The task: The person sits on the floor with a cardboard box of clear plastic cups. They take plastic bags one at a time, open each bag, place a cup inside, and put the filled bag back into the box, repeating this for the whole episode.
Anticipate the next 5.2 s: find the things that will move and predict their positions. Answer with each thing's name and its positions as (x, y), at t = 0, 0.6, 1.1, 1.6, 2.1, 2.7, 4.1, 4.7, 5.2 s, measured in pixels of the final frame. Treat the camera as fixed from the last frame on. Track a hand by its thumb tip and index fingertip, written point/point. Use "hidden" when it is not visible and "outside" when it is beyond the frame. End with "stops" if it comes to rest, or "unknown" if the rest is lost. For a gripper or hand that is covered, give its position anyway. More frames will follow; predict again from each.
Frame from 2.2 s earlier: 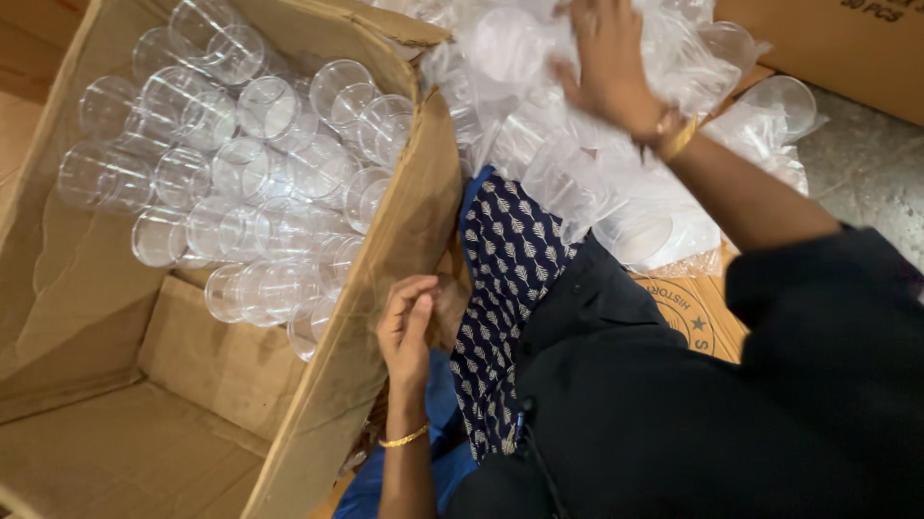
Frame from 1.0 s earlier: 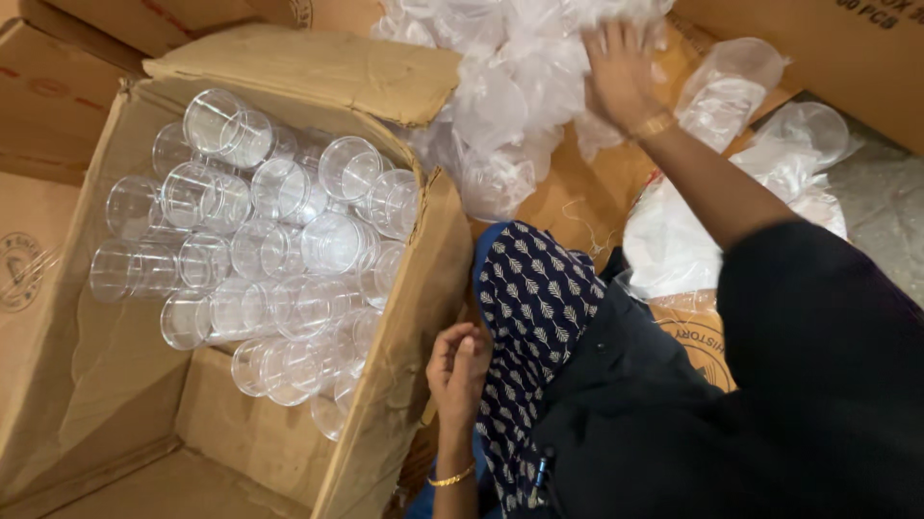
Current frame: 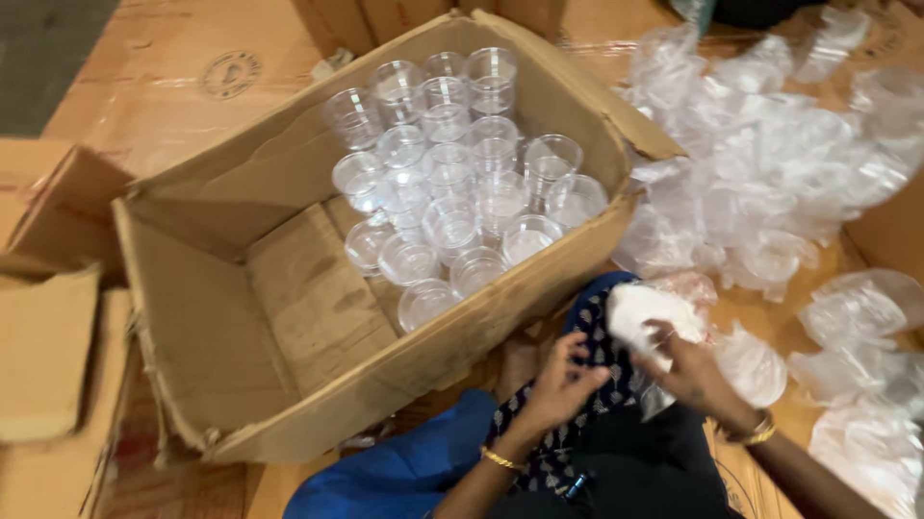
clear packet of white bags: (654, 329) (635, 343) (621, 336) (621, 347) (623, 350) (622, 353) (617, 357) (652, 361) (650, 349)
bunch of white plastic bags: hidden hidden hidden hidden hidden hidden (621, 343) (723, 318) (568, 284)
left hand: (597, 373)/(579, 339) (583, 376)/(582, 354) (580, 377)/(578, 337) (583, 385)/(582, 345) (596, 350)/(577, 323) (590, 364)/(579, 345) (564, 360)/(561, 347) (614, 377)/(608, 340) (553, 342)/(546, 307)
right hand: (644, 355)/(653, 325) (634, 363)/(624, 330) (669, 344)/(650, 316) (655, 331)/(649, 322) (643, 331)/(644, 327) (636, 337)/(639, 329) (657, 333)/(656, 319) (762, 278)/(757, 270) (633, 271)/(645, 265)

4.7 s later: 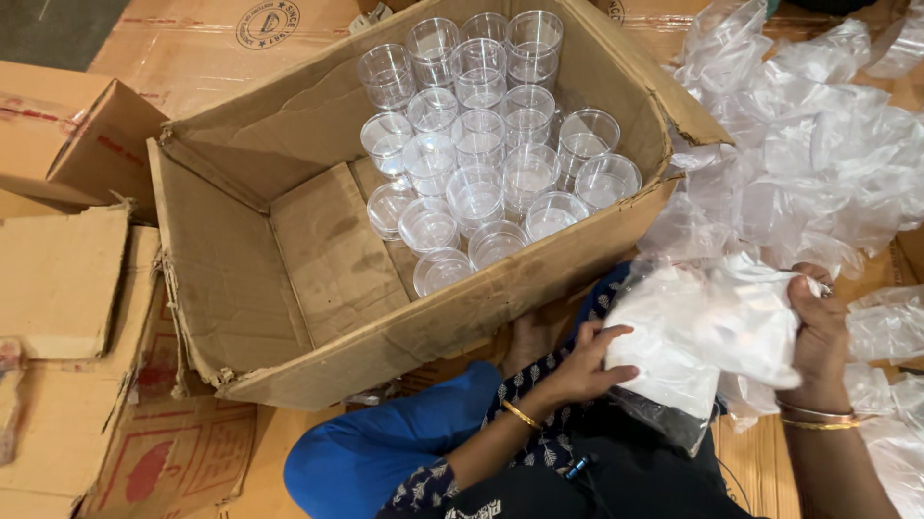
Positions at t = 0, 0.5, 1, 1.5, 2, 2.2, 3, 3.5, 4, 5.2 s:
bunch of white plastic bags: (748, 320) (589, 267) (533, 266) (529, 281) (546, 278) (504, 351) (526, 382) (563, 367) (518, 364) (527, 337)
left hand: (624, 367)/(623, 330) (566, 325)/(563, 289) (492, 296)/(491, 285) (471, 341)/(469, 328) (439, 360)/(389, 336) (497, 384)/(449, 313) (529, 325)/(517, 342) (527, 327)/(524, 340) (514, 323)/(513, 332) (471, 299)/(460, 288)
right hand: (797, 282)/(793, 273) (660, 260)/(673, 256) (606, 261)/(630, 244) (637, 250)/(566, 236) (583, 264)/(572, 257) (533, 347)/(521, 353) (513, 334)/(505, 320) (509, 329)/(503, 332) (514, 338)/(501, 331) (528, 283)/(539, 278)

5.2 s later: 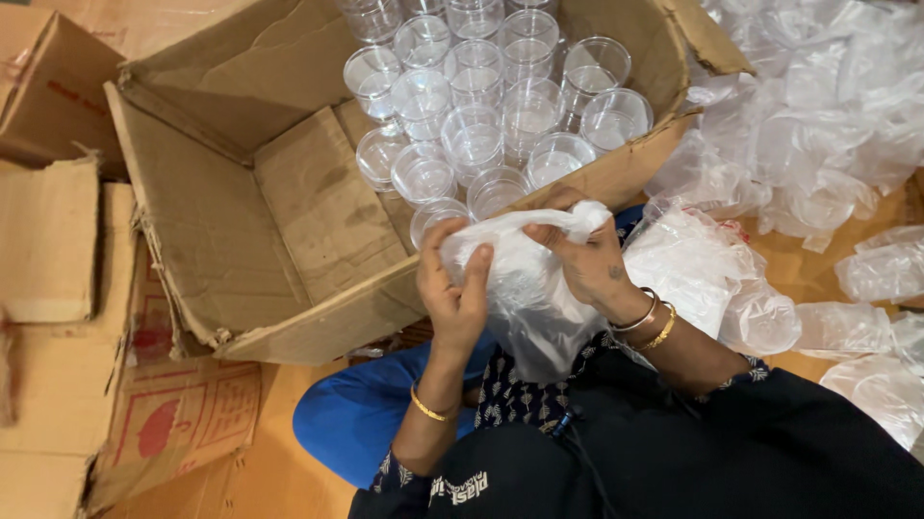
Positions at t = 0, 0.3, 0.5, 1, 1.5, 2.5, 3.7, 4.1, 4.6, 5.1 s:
bunch of white plastic bags: (531, 285) (538, 283) (535, 280) (533, 283) (525, 286) (571, 239) (511, 195) (561, 157) (566, 164) (574, 194)
thin translucent plastic bag: hidden hidden hidden hidden (512, 295) (467, 267) (431, 184) (520, 293) (532, 263) (551, 293)
clear plastic cup: (424, 173) (424, 173) (424, 173) (424, 173) (424, 173) (424, 173) (411, 164) (507, 217) (523, 245) (536, 250)
left hand: (472, 247)/(461, 237) (499, 253)/(488, 245) (494, 242)/(487, 244) (502, 246)/(499, 241) (502, 253)/(503, 248) (380, 210)/(373, 202) (402, 169)/(372, 145) (497, 261)/(468, 206) (495, 235)/(492, 217) (491, 253)/(488, 253)
right hand: (531, 230)/(543, 224) (532, 231)/(546, 212) (526, 231)/(537, 220) (528, 228)/(531, 222) (528, 221)/(525, 224) (468, 168)/(477, 158) (442, 113)/(445, 116) (545, 215)/(530, 165) (559, 178)/(544, 189) (566, 198)/(547, 215)

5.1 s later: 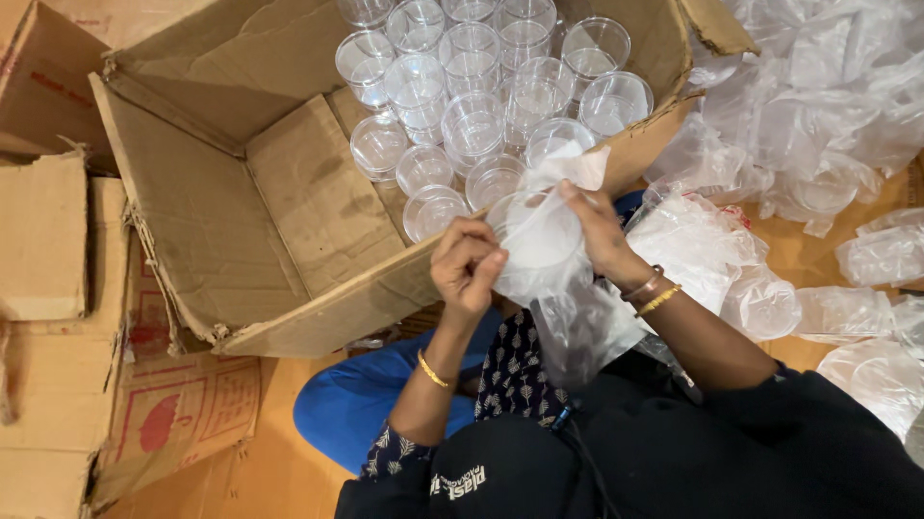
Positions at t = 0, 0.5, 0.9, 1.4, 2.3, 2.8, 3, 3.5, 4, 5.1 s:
bunch of white plastic bags: (575, 180) (559, 189) outside (563, 295) (552, 293) (553, 282) (569, 301) (597, 194) (580, 181) hidden
thin translucent plastic bag: (553, 281) (593, 341) hidden hidden hidden hidden hidden hidden hidden hidden
thin translucent plastic bag: hidden hidden hidden (508, 225) (535, 263) (533, 282) (525, 300) (501, 203) (486, 157) hidden
clear plastic cup: (537, 238) (595, 369) hidden hidden hidden hidden hidden hidden hidden hidden
left hand: (493, 242)/(489, 242) (589, 331)/(609, 309) (534, 262)/(540, 248) (542, 249)/(537, 235) (531, 250)/(520, 240) (507, 259)/(513, 264) (483, 240)/(484, 245) (437, 157)/(430, 147) (449, 106)/(431, 105) (524, 242)/(531, 218)
right hand: (567, 185)/(547, 203) (599, 223)/(595, 229) (845, 70)/(894, 33) (554, 244)/(554, 235) (538, 233)/(540, 227) (546, 214)/(541, 226) (568, 212)/(578, 220) (538, 131)/(543, 118) (518, 108)/(507, 102) unknown

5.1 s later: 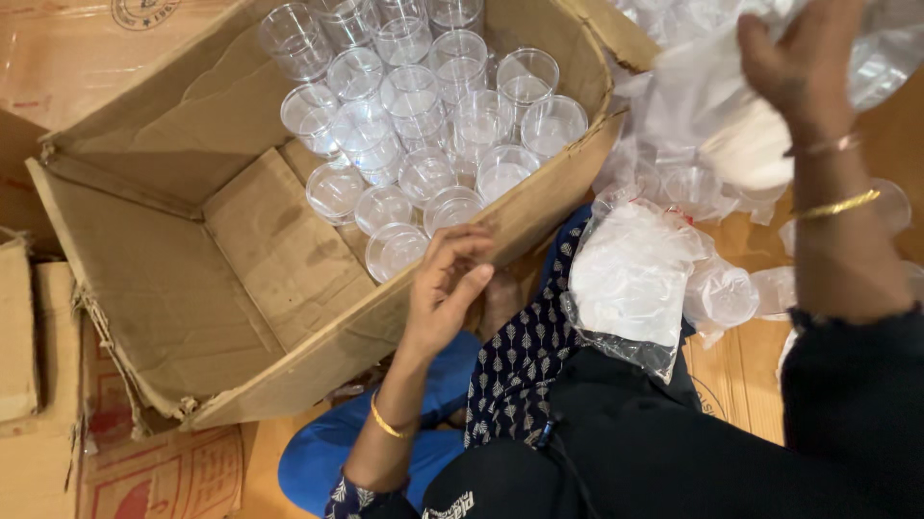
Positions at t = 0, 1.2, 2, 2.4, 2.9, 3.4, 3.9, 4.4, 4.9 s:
bunch of white plastic bags: hidden (521, 297) (493, 303) (527, 304) (509, 216) (528, 227) (505, 236) (567, 250) (572, 263)
thin translucent plastic bag: hidden (499, 280) (484, 320) (476, 331) (410, 246) (416, 242) (370, 219) (509, 228) (523, 255)
clear plastic cup: (399, 252) (399, 252) (399, 252) (399, 252) (399, 252) (401, 256) (364, 234) (493, 224) (511, 246)
left hand: (485, 268)/(489, 243) (469, 267)/(474, 270) (460, 278)/(460, 279) (417, 291)/(407, 286) (362, 243)/(359, 239) (408, 251)/(414, 259) (392, 208)/(406, 214) (451, 212)/(458, 208) (473, 240)/(467, 223)

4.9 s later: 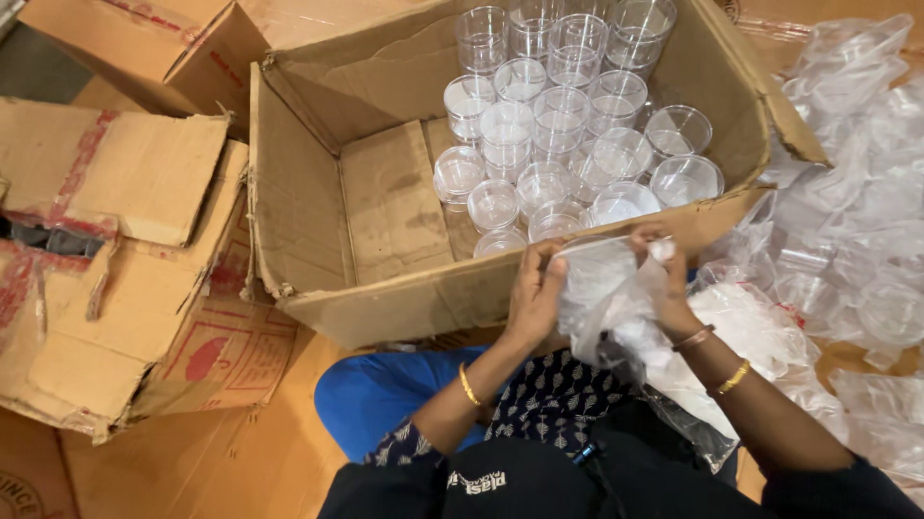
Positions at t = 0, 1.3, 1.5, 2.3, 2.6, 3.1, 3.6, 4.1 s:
bunch of white plastic bags: (642, 324) (625, 428) (611, 380) (811, 310) (624, 354) (606, 353) (600, 366) (696, 390)
thin translucent plastic bag: (599, 296) (556, 391) (553, 360) hidden hidden hidden hidden hidden
clear plastic cup: (599, 277) (558, 418) (564, 367) hidden hidden hidden hidden hidden
left hand: (562, 261)/(562, 244) (548, 293)/(560, 301) (484, 273)/(503, 280) (502, 292)/(507, 288) (583, 317)/(576, 285) (597, 310)/(587, 298) (575, 318)/(574, 316) (519, 323)/(514, 296)
right hand: (631, 238)/(636, 236) (568, 430)/(550, 385) (570, 388)/(574, 345) (840, 266)/(877, 232) (629, 304)/(636, 290) (608, 298)/(614, 293) (609, 290)/(606, 303) (631, 324)/(676, 323)

